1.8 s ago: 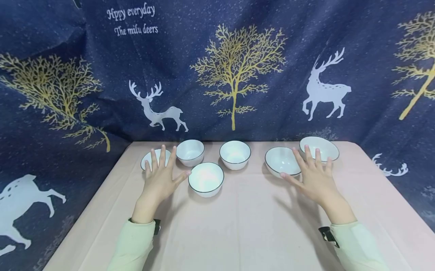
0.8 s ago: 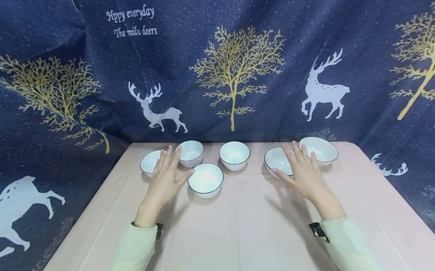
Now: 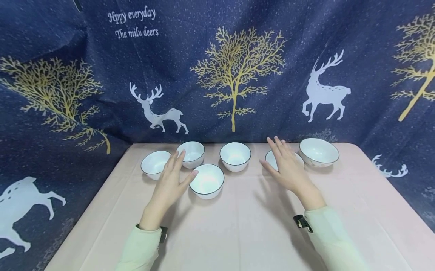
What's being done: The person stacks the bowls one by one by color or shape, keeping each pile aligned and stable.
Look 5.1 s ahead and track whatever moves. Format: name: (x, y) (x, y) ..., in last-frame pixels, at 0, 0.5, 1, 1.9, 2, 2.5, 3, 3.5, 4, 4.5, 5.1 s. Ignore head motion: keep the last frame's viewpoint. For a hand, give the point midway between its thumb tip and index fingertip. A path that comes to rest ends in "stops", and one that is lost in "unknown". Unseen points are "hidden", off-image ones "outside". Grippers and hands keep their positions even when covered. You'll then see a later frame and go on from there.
left hand: (188, 161) (189, 162) (189, 163) (188, 166) (188, 166) (189, 171) (191, 174) (191, 178) stops
right hand: (264, 149) (255, 145) (249, 141) (243, 142) (243, 142) unknown

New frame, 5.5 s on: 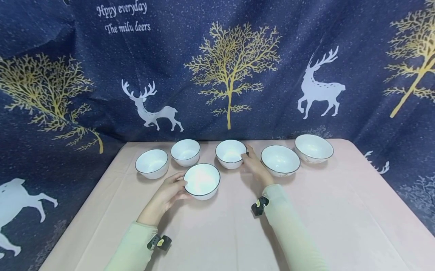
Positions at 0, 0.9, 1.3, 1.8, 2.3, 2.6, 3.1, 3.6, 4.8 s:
small white bowl with dark rim: (202, 181) (200, 186) (199, 189) stops
left hand: (186, 178) (183, 183) (182, 186) (182, 187) (182, 187) (182, 188) (184, 188) (185, 190) (185, 191)

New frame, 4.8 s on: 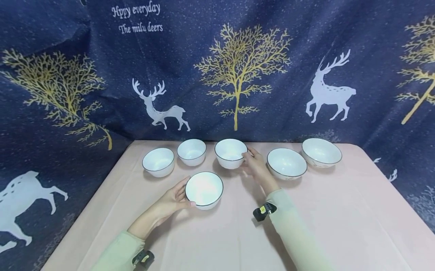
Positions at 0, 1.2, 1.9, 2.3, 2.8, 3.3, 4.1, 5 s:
small white bowl with dark rim: (231, 154) (225, 155) (221, 156) (215, 160) (207, 165) (202, 172) (200, 181) (200, 184)
right hand: (245, 150) (240, 150) (236, 150) (230, 152) (223, 157) (217, 162) (213, 169) (213, 172)

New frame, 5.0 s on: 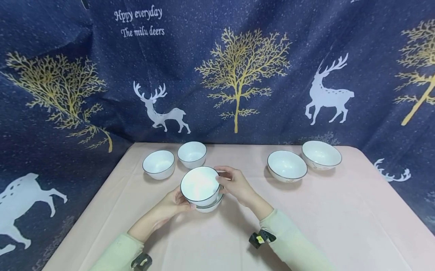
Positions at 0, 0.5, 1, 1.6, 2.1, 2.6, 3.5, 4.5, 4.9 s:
left hand: (192, 194) (192, 194) (192, 194) (192, 194) (191, 194) (191, 194) (191, 194) (186, 191) (176, 174)
right hand: (214, 174) (215, 175) (216, 177) (217, 177) stops

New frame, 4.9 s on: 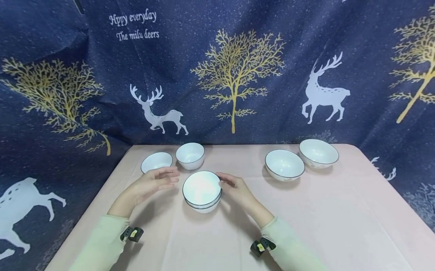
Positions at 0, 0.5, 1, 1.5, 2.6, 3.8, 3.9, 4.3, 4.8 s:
small white bowl with dark rim: (157, 164) (157, 164) (157, 164) (157, 164) (157, 166) (154, 164) (154, 163) (157, 162) (167, 160)
left hand: (173, 175) (152, 153) (130, 151) (133, 159) (142, 169) (138, 166) (138, 165) (141, 162) (151, 159)
right hand: (217, 179) (217, 179) (214, 180) (212, 184) stops

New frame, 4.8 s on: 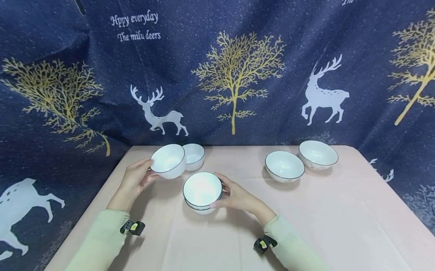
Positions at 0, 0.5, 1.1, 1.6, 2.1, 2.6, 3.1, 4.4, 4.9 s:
small white bowl with dark rim: (168, 161) (177, 162) (184, 166) (191, 172) (195, 176) (196, 180) (199, 184) (202, 186) (202, 188)
left hand: (151, 160) (159, 158) (166, 162) (172, 166) (176, 169) (179, 170) (183, 172) (189, 173) (187, 175)

